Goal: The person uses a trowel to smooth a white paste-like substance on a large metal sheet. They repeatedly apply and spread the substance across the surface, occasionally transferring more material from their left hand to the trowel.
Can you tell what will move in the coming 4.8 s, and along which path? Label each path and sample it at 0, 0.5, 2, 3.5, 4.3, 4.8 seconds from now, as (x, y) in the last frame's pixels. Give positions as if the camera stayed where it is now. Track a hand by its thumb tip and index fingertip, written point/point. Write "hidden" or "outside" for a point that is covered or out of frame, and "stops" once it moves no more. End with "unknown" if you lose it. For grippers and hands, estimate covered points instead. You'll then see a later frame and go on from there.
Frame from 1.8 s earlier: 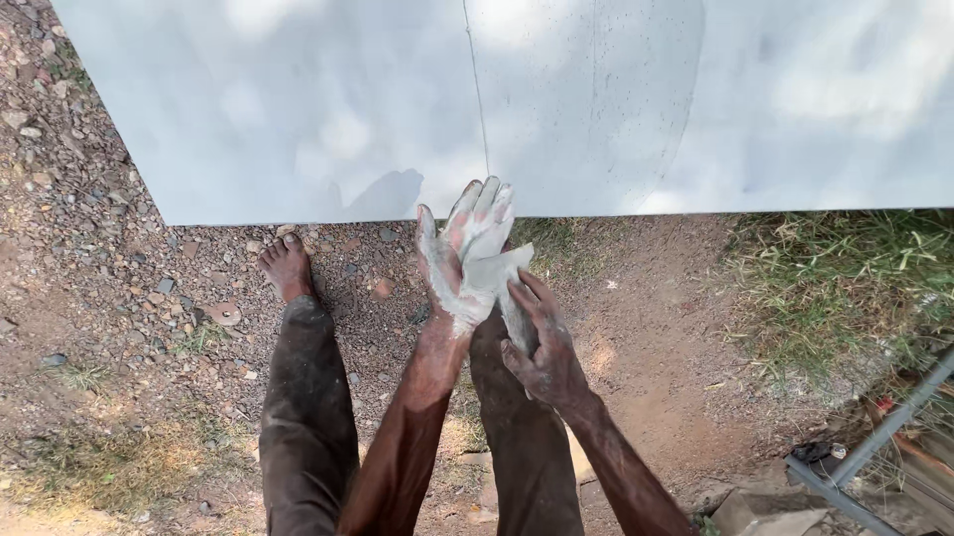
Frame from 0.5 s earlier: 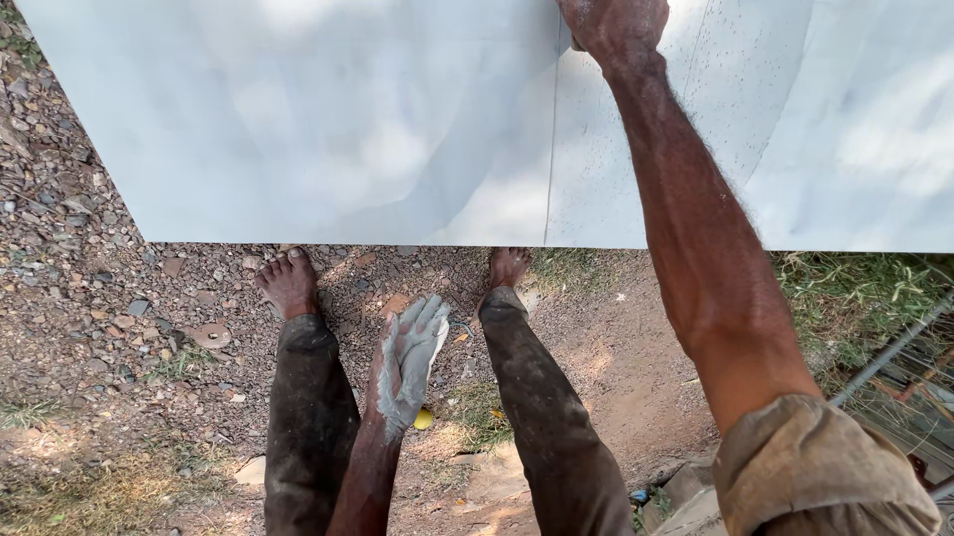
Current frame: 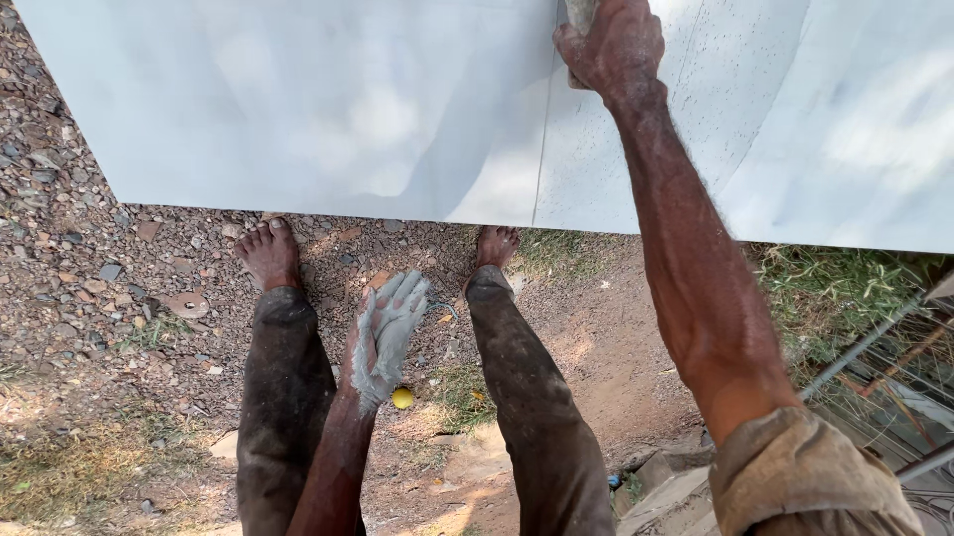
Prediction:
wide putty trowel: (578, 18) (534, 232) (818, 399) (766, 37) (681, 209) (670, 289)
left hand: (362, 289)/(399, 276) (356, 285)/(394, 267) (765, 258)/(726, 259) (501, 305)/(525, 291) (561, 274)/(575, 263) (613, 220)/(628, 207)
right hand: (562, 41)/(598, 8) (522, 267)/(548, 225) (866, 395)/(811, 410) (751, 26)/outside (643, 244)/(693, 211) (653, 345)/(696, 294)

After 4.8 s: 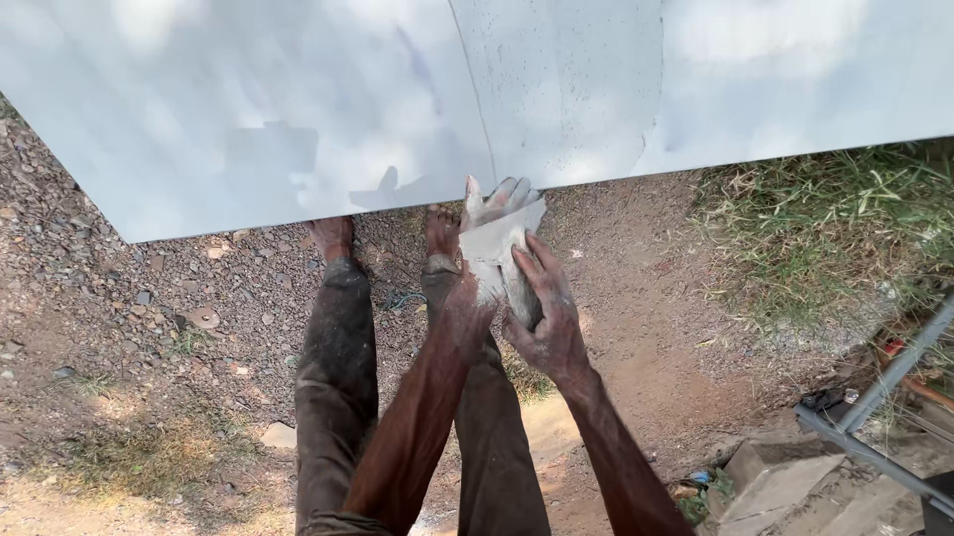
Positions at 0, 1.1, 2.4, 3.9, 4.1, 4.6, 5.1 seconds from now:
wide putty trowel: (507, 253) outside (493, 146) (809, 287) (864, 361) outside outside
left hand: (466, 196)/(505, 184) (302, 298)/(355, 278) (269, 277)/(333, 257) (481, 355)/(682, 313) (507, 442)/(768, 377) unknown
right hand: (506, 314)/(523, 255) outside (486, 196)/(506, 151) (836, 376)/(764, 302) (852, 421)/(773, 366) outside outside

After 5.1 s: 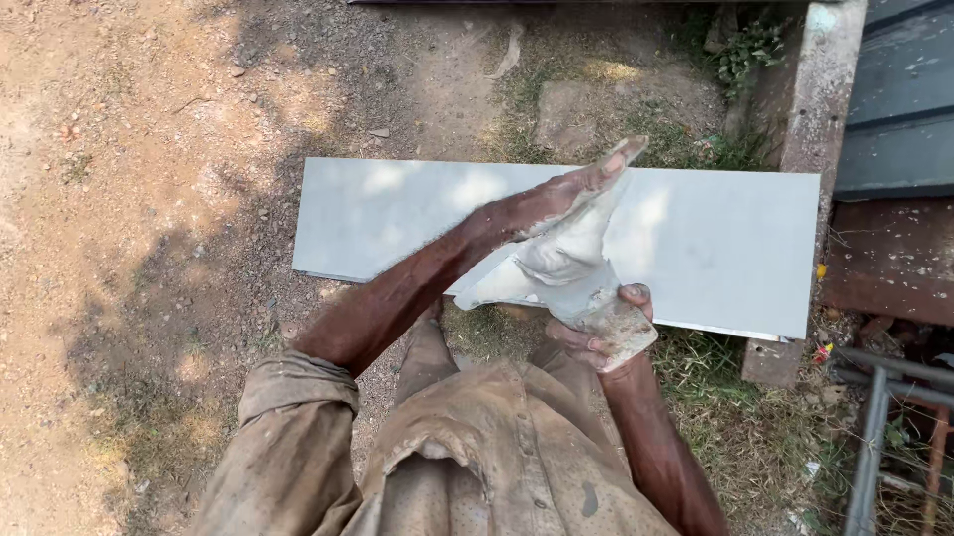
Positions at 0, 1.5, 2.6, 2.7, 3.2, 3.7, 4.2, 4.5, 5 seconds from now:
wide putty trowel: (569, 283) (395, 172) (619, 128) (623, 117) (621, 125) (619, 132) (600, 184) (570, 221) (561, 235)
left hand: (627, 200)/(665, 196) (402, 139)/(439, 126) (465, 157)/(497, 178) (447, 188)/(477, 208) (423, 200)/(452, 219) (420, 193)/(449, 211) (421, 175)/(450, 197) (427, 168)/(456, 191) (511, 166)/(527, 192)
right hand: (635, 299)/(567, 264) (400, 214)/(393, 157) (611, 143)/(628, 131) (617, 118)/(635, 92) unknown

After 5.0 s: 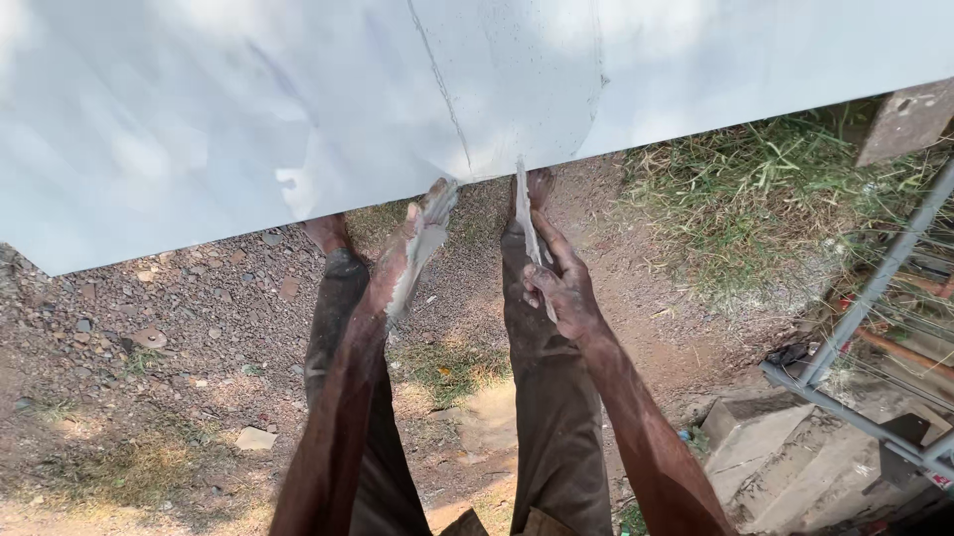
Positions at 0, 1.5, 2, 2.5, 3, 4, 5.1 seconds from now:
wide putty trowel: (526, 223) outside outside (583, 148) (555, 220) outside outside
left hand: (397, 208)/(439, 192) (405, 283)/(441, 276) (388, 285)/(424, 276) (393, 292)/(431, 279) (452, 203)/(478, 205) (314, 321)/(368, 292) (297, 329)/(352, 303)
right hand: (528, 268)/(538, 217) outside (570, 45)/outside (559, 203)/(591, 149) (544, 272)/(570, 218) outside outside

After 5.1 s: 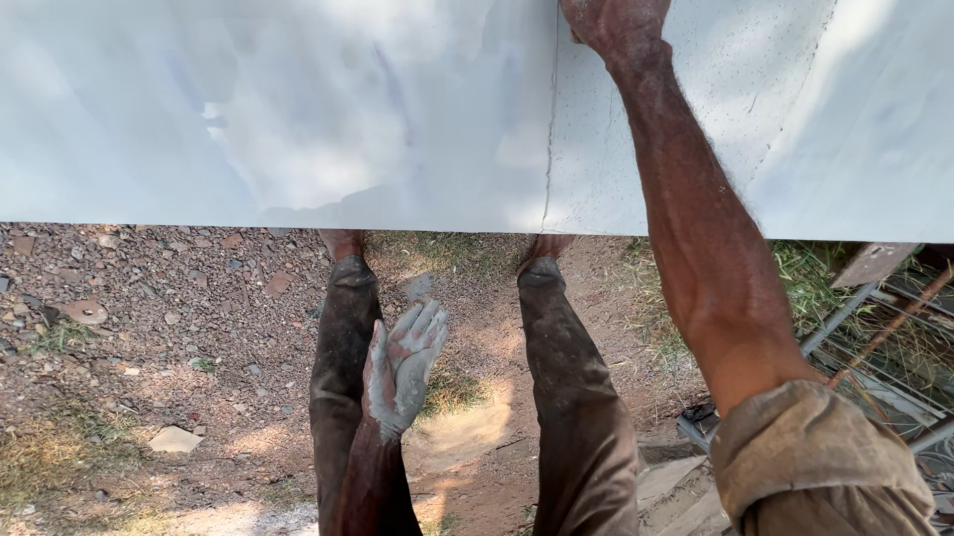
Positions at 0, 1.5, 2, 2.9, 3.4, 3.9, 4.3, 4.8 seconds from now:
wide putty trowel: (575, 30) (667, 331) (771, 305) hidden hidden hidden (748, 119) (681, 233)
left hand: (373, 323)/(418, 305) (624, 253)/(670, 217) (776, 237)/(761, 217) (509, 311)/(528, 299) (507, 311)/(532, 304) (512, 303)/(533, 295) (517, 301)/(538, 294) (569, 285)/(578, 277)
right hand: (565, 5)/outside (664, 393)/(705, 349) (785, 355)/(757, 291) unknown

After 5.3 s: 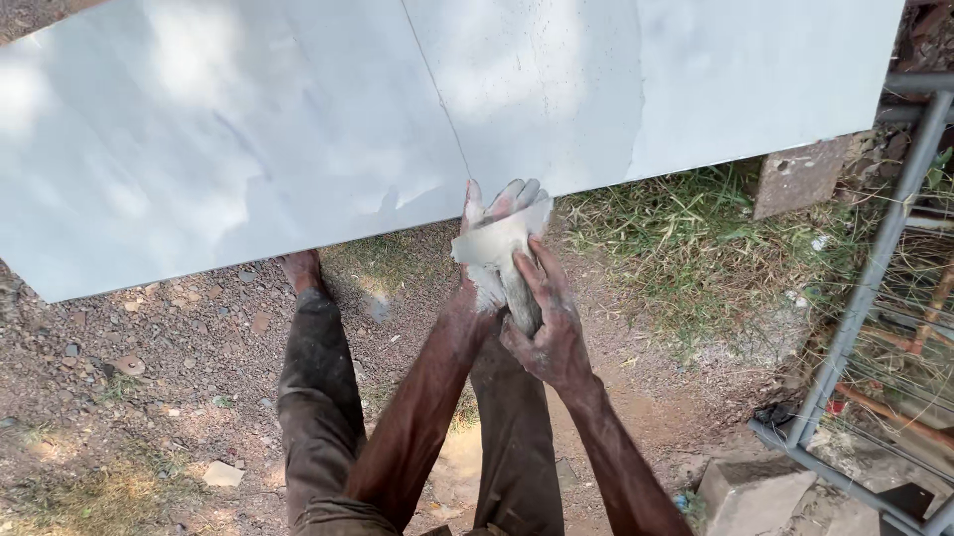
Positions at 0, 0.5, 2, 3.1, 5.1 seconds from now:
wide putty trowel: (507, 250) (558, 219) outside (512, 231) hidden
left hand: (468, 189)/(519, 184) (342, 173)/(404, 145) (309, 333)/(361, 316) (291, 310)/(353, 290) (412, 316)/(455, 309)
right hand: (507, 320)/(523, 257) (544, 276)/(554, 218) outside (508, 266)/(524, 219) unknown

